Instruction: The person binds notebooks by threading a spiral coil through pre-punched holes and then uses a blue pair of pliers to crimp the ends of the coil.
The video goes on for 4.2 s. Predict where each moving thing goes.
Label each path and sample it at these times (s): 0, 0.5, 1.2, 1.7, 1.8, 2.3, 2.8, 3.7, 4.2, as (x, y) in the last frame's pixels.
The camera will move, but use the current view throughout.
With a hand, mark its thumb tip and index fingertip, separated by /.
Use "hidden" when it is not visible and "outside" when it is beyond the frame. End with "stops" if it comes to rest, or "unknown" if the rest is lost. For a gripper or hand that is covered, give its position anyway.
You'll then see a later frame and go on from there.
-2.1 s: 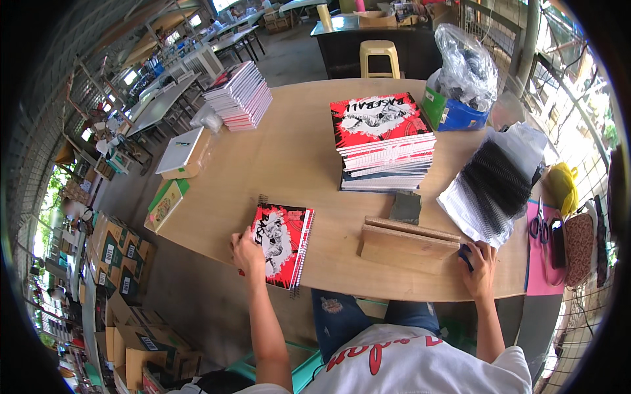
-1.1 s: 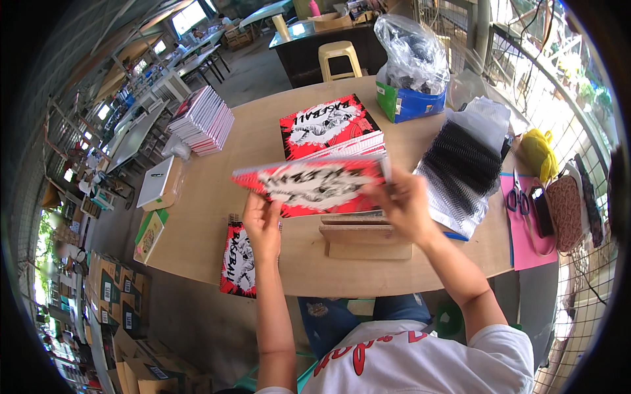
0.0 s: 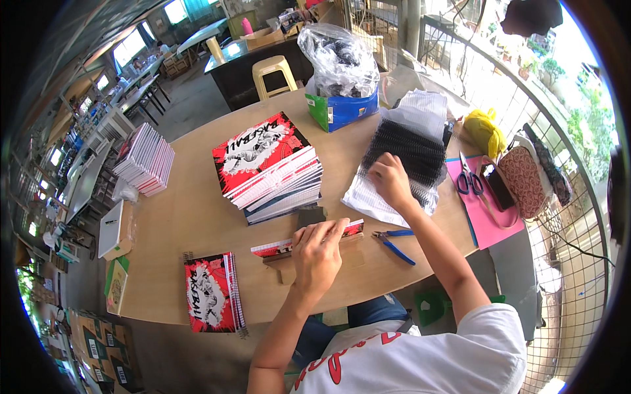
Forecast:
red baseball notebook: (304, 240) (305, 243) (304, 246) (304, 249) (306, 253) (306, 253) (306, 253) (305, 247) (303, 247)
black spiral coil: hidden (382, 210) (381, 223) (383, 229) (384, 235) (383, 235) (381, 236) (373, 230) (370, 235)
left hand: (337, 235)/(346, 220) (347, 234)/(346, 228) (344, 237)/(342, 232) (345, 242)/(349, 240) (344, 250)/(350, 248) (343, 253)/(352, 249) (345, 251)/(351, 249) (343, 238)/(343, 234) (341, 238)/(341, 234)
right hand: (372, 180)/(372, 177) (372, 213)/(363, 206) (370, 232)/(364, 227) (371, 237)/(365, 230) (372, 242)/(365, 234) (376, 241)/(360, 230) (373, 244)/(364, 241) (359, 239)/(358, 227) (354, 243)/(353, 230)

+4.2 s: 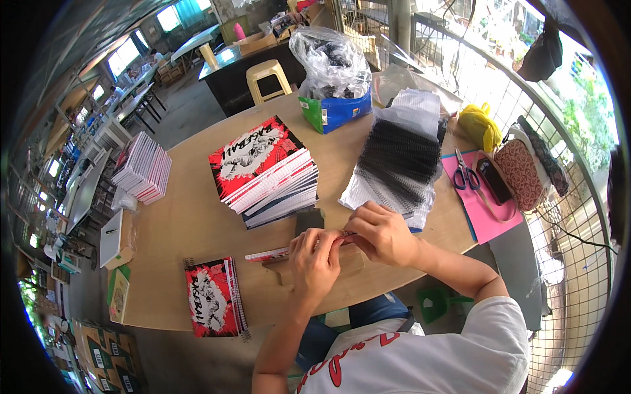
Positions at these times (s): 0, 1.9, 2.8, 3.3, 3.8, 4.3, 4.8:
red baseball notebook: (302, 249) (306, 245) (325, 246) stops
dark green rubber pad: (310, 220) (338, 225) (356, 222) (330, 231) (323, 224) (323, 226) (306, 233)
black spiral coil: (367, 234) (375, 234) (383, 232) (360, 235) (363, 233) (352, 235) (343, 239)
left hand: (338, 238)/(338, 234) (341, 245)/(311, 222) (328, 247)/(294, 245) (331, 248)/(296, 244) (331, 246)/(295, 241) (289, 246)/(273, 239) (289, 247)/(277, 243)
right hand: (351, 242)/(349, 230) (342, 226)/(346, 227) (345, 220)/(345, 223) (336, 224)/(338, 223) (327, 219)/(328, 226) (314, 226)/(325, 223) (306, 224)/(310, 228)

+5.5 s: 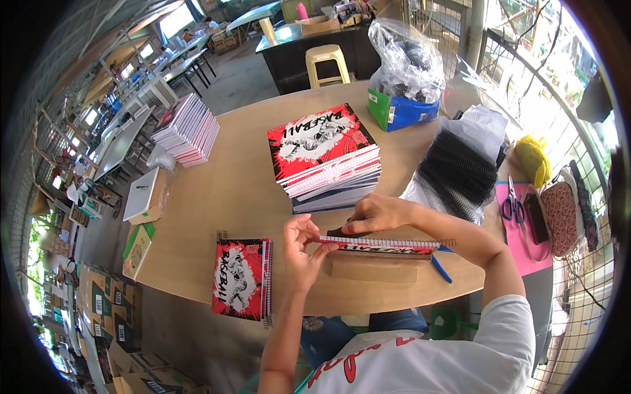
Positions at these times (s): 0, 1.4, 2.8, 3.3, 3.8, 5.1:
red baseball notebook: (377, 246) (367, 251) (218, 281) (241, 282) stops
red baseball notebook: (318, 138) (318, 138) (318, 138) (318, 138) (318, 138) (336, 223)
blue-handled pliers: (440, 261) (391, 231) (465, 228) (444, 255) (460, 261) (460, 261)
wooden slotted stand: (376, 266) (376, 266) (376, 266) (376, 266) (367, 254) (367, 263)
black spiral coil: (386, 242) (368, 242) (244, 279) (267, 281) stops
left hand: (338, 245)/(310, 218) (335, 237)/(324, 221) (224, 209)/(225, 213) (260, 239)/(258, 235) (269, 166)/(262, 167) (301, 238)/(289, 220)
right hand: (346, 228)/(356, 227) (397, 236)/(388, 209) (458, 226)/(460, 207) (442, 259)/(446, 240) (405, 260)/(412, 223) (377, 229)/(380, 211)

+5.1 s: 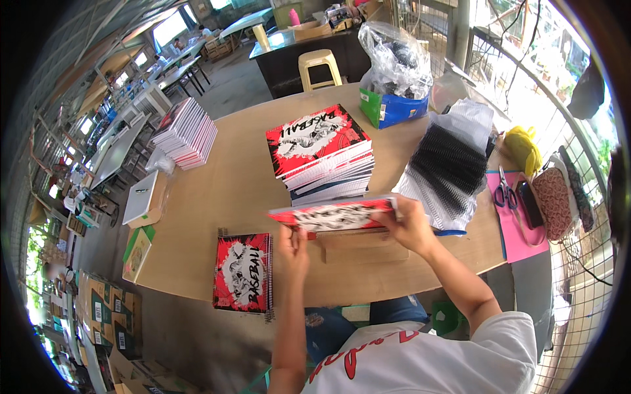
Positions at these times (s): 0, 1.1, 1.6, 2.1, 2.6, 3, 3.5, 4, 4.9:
red baseball notebook: (333, 215) (353, 231) (354, 232) (357, 242) (356, 234) (356, 233) (357, 239) (360, 234) (361, 234)
dark green rubber pad: (349, 213) (349, 213) (349, 213) (349, 213) (349, 213) (349, 213) (349, 213) (414, 207) (397, 214)
black spiral coil: hidden (444, 179) (437, 217) (432, 233) (428, 227) (425, 229) (430, 230) (431, 233) (424, 233)
left hand: (301, 230)/(289, 213) (394, 227)/(397, 219) (397, 228)/(399, 220) (389, 246)/(403, 237) (398, 230)/(397, 225) (398, 231)/(396, 228) (414, 241)/(410, 231) (404, 233)/(388, 226) (393, 239)/(373, 208)
right hand: (373, 216)/(375, 199) (423, 175)/(421, 168) (420, 218)/(415, 209) (418, 243)/(414, 237) (417, 233)/(414, 224) (410, 235)/(411, 221) (365, 222)/(363, 205) (415, 207)/(407, 207) (401, 221)/(392, 216)

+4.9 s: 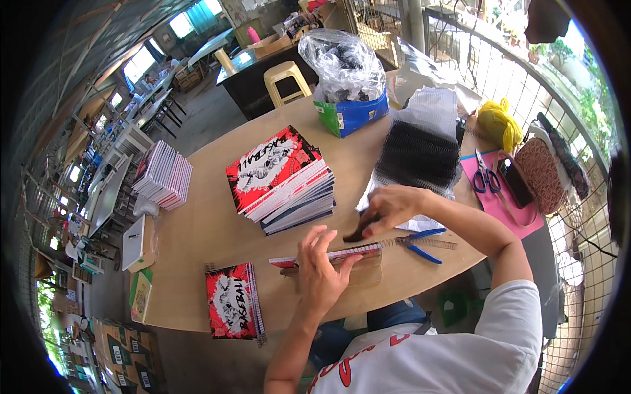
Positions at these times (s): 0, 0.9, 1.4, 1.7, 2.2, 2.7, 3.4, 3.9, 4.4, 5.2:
blue-handled pliers: (420, 244) (420, 244) (420, 244) (420, 244) (420, 244) (420, 244) (420, 244) (420, 244) (428, 239) (290, 257)
dark green rubber pad: (361, 230) (342, 232) (318, 246) (316, 237) (310, 246) (322, 235) stops
black spiral coil: (396, 242) (379, 244) (364, 249) (352, 249) (334, 255) (334, 252) (332, 251) (332, 249) (330, 254) (319, 255)
left hand: (362, 256)/(331, 232) (328, 261)/(299, 256) (327, 262)/(294, 250) (311, 262)/(283, 251) (292, 266)/(267, 254) (295, 267)/(277, 254) (282, 262)/(278, 258) (284, 263)/(280, 257) (295, 263)/(293, 258) (300, 262)/(293, 254)
right hand: (367, 236)/(362, 229) (340, 232)/(335, 229) (327, 241)/(325, 236) (324, 244)/(324, 233) (306, 243)/(313, 237) (356, 228)/(350, 214) (289, 262)/(291, 253) (305, 263)/(299, 245) (423, 246)/(428, 223) (314, 260)/(305, 248)

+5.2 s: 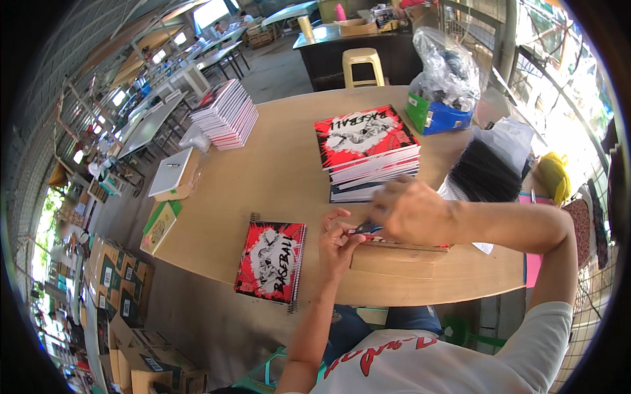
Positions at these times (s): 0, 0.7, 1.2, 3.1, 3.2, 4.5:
red baseball notebook: (396, 239) (263, 236) (272, 263) (282, 261) stops
red baseball notebook: (363, 134) (363, 134) (363, 134) (392, 235) stops
blue-handled pliers: (368, 227) (468, 232) (462, 237) (503, 235) stops
black spiral coil: (394, 233) (298, 241) (297, 268) (310, 268) stops
left hand: (366, 236)/(359, 227) (224, 231)/(218, 212) (244, 257)/(239, 246) (405, 247)/(396, 227) (418, 237)/(428, 223) (434, 238)/(435, 233)
right hand: (387, 237)/(382, 223) (468, 237)/(473, 224) (457, 244)/(468, 219) (430, 249)/(431, 223) (441, 252)/(433, 223) (453, 236)/(451, 231)

